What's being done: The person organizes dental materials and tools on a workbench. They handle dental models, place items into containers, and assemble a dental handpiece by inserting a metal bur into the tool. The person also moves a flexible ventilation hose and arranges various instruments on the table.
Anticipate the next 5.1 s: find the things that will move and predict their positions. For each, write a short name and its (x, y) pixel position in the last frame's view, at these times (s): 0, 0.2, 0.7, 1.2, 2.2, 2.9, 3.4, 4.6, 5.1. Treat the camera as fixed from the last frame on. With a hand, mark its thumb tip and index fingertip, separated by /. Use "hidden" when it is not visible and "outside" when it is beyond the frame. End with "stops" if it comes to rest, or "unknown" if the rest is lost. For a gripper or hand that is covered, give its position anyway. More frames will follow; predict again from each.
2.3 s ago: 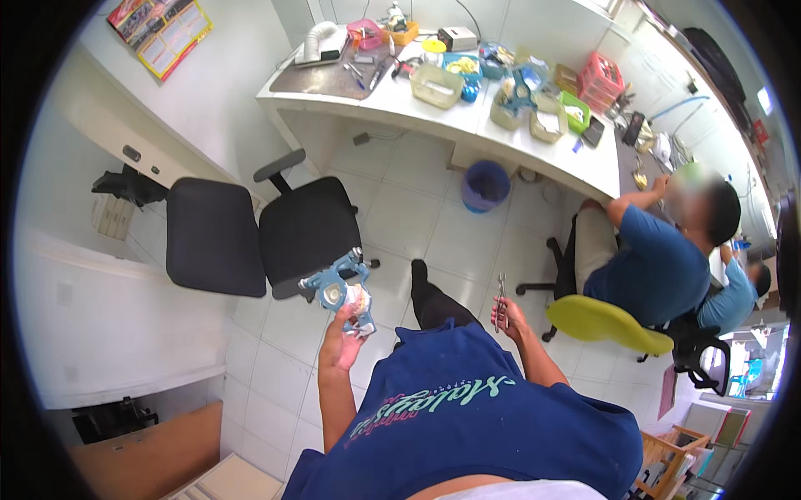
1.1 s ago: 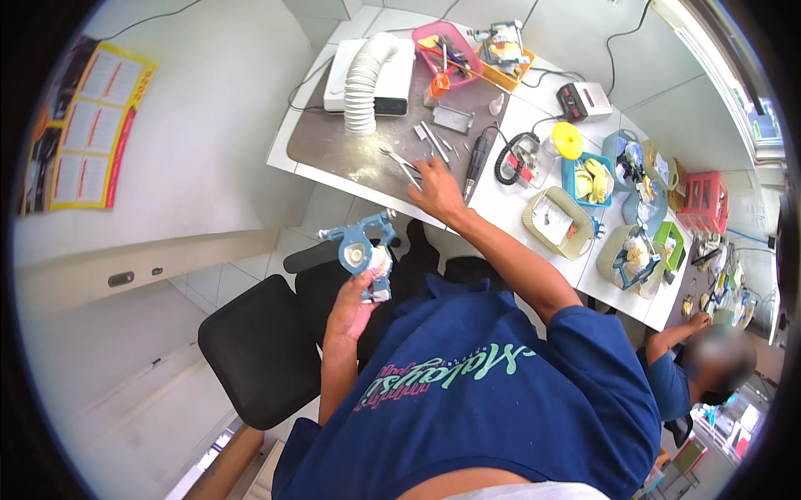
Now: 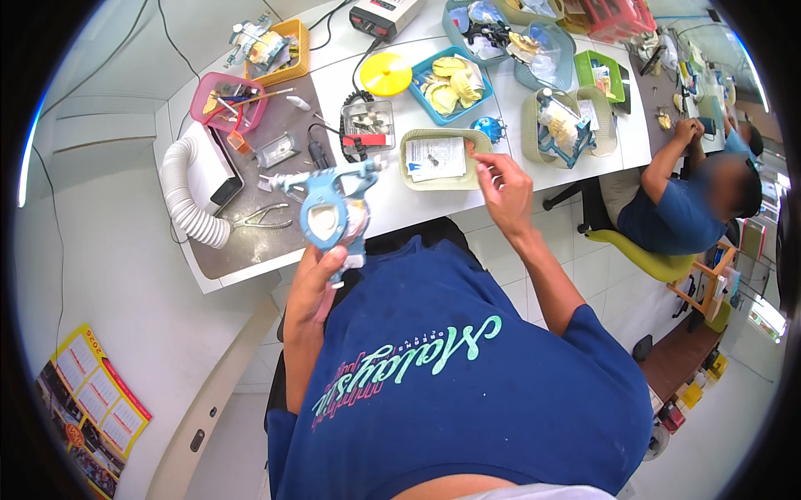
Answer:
blue articulator with pink denture model: (330, 211) (368, 194) (379, 203) (405, 196) (445, 160) (431, 163) (455, 161) (448, 161) (449, 175)
left hand: (337, 250)/(344, 227) (368, 230)/(375, 211) (386, 234)/(389, 222) (401, 217)/(409, 212) (444, 156)/(451, 174) (424, 161)/(438, 174) (467, 161)/(463, 172) (449, 198)/(427, 172) (463, 185)/(461, 202)
right hand: (481, 167)/(479, 158) (463, 162)/(463, 156) (433, 159)/(435, 160) (454, 160)/(454, 159) (496, 161)/(491, 154) (498, 160)/(495, 153) (497, 190)/(489, 172) (483, 167)/(483, 160) (480, 145)/(483, 140)

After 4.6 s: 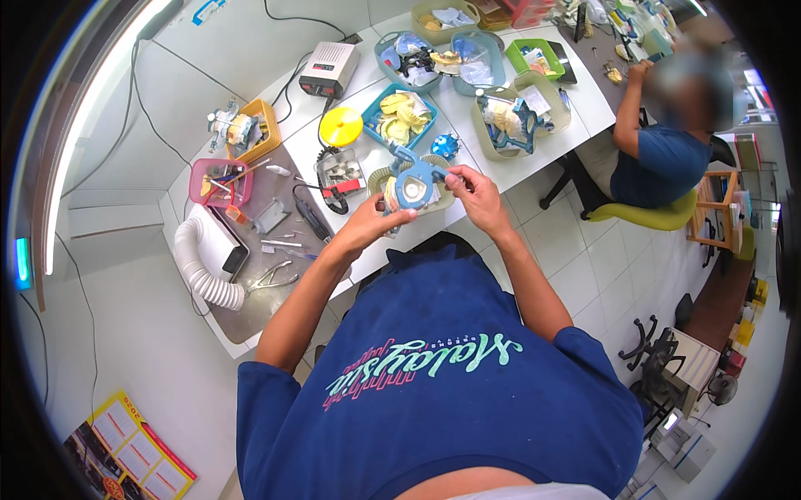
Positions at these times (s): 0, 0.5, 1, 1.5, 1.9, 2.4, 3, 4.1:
blue articulator with pink denture model: (413, 186) (417, 198) (412, 203) (408, 206) (405, 208) (404, 207) (414, 202) (400, 209)
beige basket with paper slip and pink piece: (411, 187) (411, 187) (411, 187) (411, 187) (407, 209) (406, 210) (415, 199) (401, 206)
left hand: (417, 216)/(400, 202) (426, 201)/(437, 219) (382, 183)/(420, 208) (376, 191)/(413, 209) (367, 190)/(410, 206) (330, 218)/(351, 218) (374, 229)/(378, 219) (381, 232)/(363, 214)
right hand: (445, 181)/(445, 176) (436, 163)/(440, 159) (433, 168)/(436, 161) (431, 172)/(434, 165) (443, 193)/(448, 177) (441, 211)/(449, 194) (452, 203)/(451, 187) (456, 168)/(460, 142)

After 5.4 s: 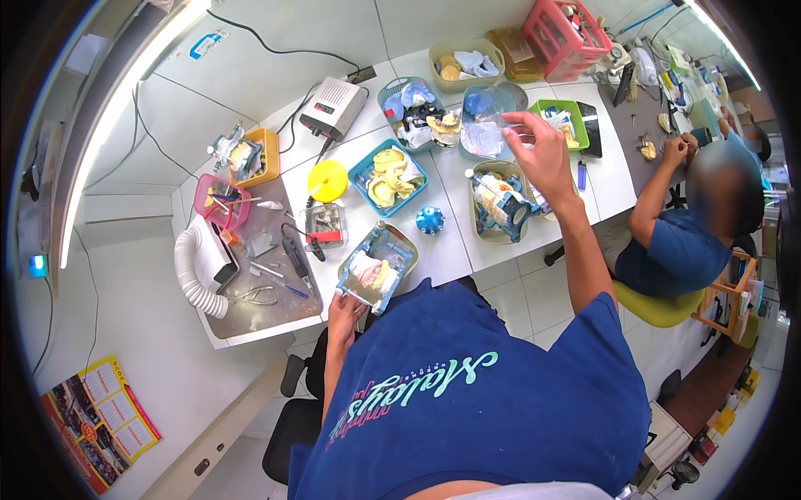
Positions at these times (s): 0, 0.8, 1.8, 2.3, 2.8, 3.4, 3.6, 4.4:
blue articulator with pink denture model: (374, 270) (371, 279) (370, 289) stops
beige basket with paper slip and pink piece: (379, 264) (376, 272) (375, 284) (375, 289) stops
left hand: (355, 291)/(352, 283) (351, 295)/(350, 287) (350, 305)/(349, 296) stops
right hand: (508, 131)/(507, 117) (520, 153)/(523, 145) (500, 75)/(502, 79) (502, 75)/(498, 76) (503, 77)/(499, 76) (501, 77)/(499, 75) (500, 78)/(498, 77) (503, 84)/(501, 76)

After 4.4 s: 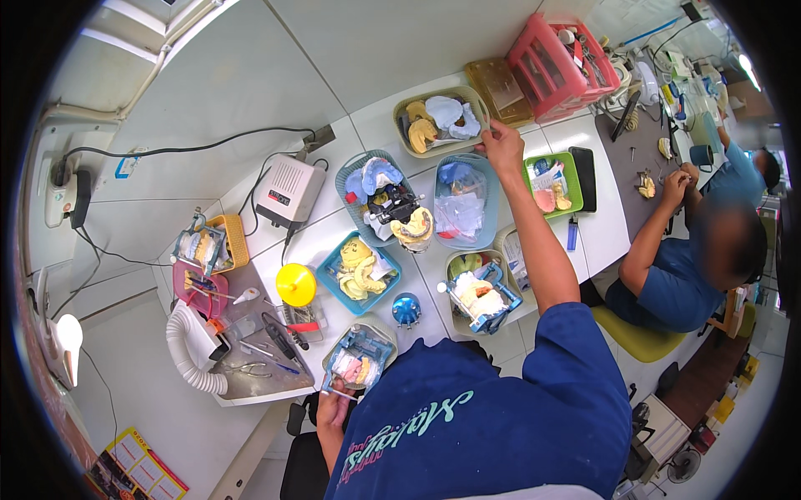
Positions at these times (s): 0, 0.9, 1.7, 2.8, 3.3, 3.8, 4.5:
left hand: (340, 381)/(336, 367) (336, 381)/(334, 368) (330, 375)/(331, 361) (333, 360)/(329, 348) (338, 357)/(323, 339) (349, 361)/(339, 341) (345, 361)/(339, 341)
right hand: (484, 131)/(483, 118) (476, 129)/(475, 117) (504, 142)/(505, 134) (508, 327)/(514, 317) (479, 317)/(511, 298) (412, 327)/(431, 298) (413, 318)/(431, 296)

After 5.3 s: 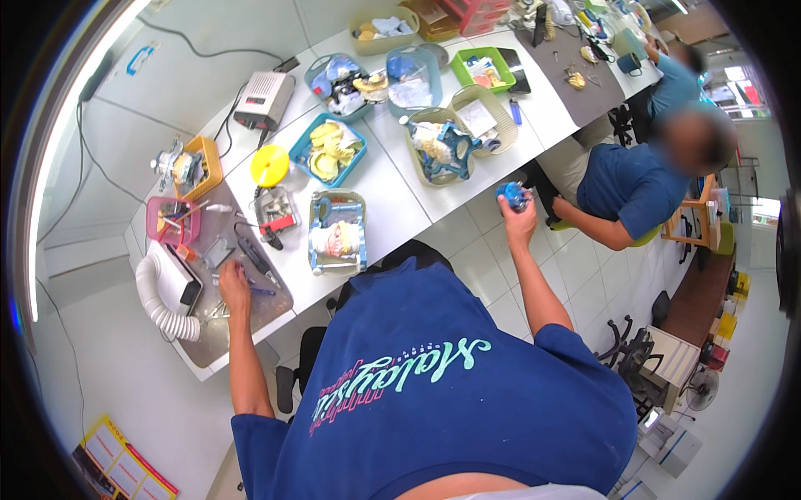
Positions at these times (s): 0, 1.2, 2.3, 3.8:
round blue bur holder: (513, 195) (515, 121) stops
left hand: (240, 270)/(237, 265) (324, 235)/(323, 219) (305, 249)/(303, 235) (300, 257)/(299, 244)
right hand: (499, 196)/(520, 192) (410, 205)/(403, 195) (525, 114)/(525, 111) (504, 143)/(501, 157)

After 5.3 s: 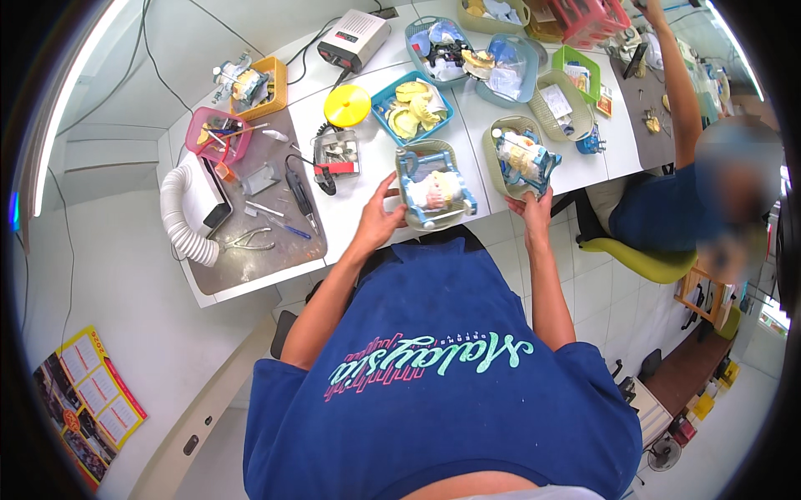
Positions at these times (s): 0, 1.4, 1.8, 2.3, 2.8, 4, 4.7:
blue articulator with pink denture model: (436, 189) (468, 177) stops
beige basket with paper slip and pink piece: (432, 184) (463, 172) stops
blue-grey basket holding black articulator: (441, 51) (443, 51) (437, 41) (429, 23) stops
light blue basket with papers and bags: (507, 69) (507, 69) (507, 69) (507, 69) (492, 76) (478, 80) (478, 80)
small clear plastic bag: hidden hidden hidden hidden (495, 62) (496, 62) (466, 85)
left hand: (404, 206)/(396, 173) (367, 213)/(367, 207) (351, 231)/(352, 228) (344, 230)/(346, 227) (341, 236)/(346, 234) (340, 246)/(345, 244) (337, 254)/(344, 253)
right hand: (525, 192)/(534, 180) (467, 80)/(493, 56) (450, 64)/(473, 45) (459, 28)/(485, 15) (514, 60)/(515, 48) (513, 64)/(515, 57) (485, 89)/(484, 86)

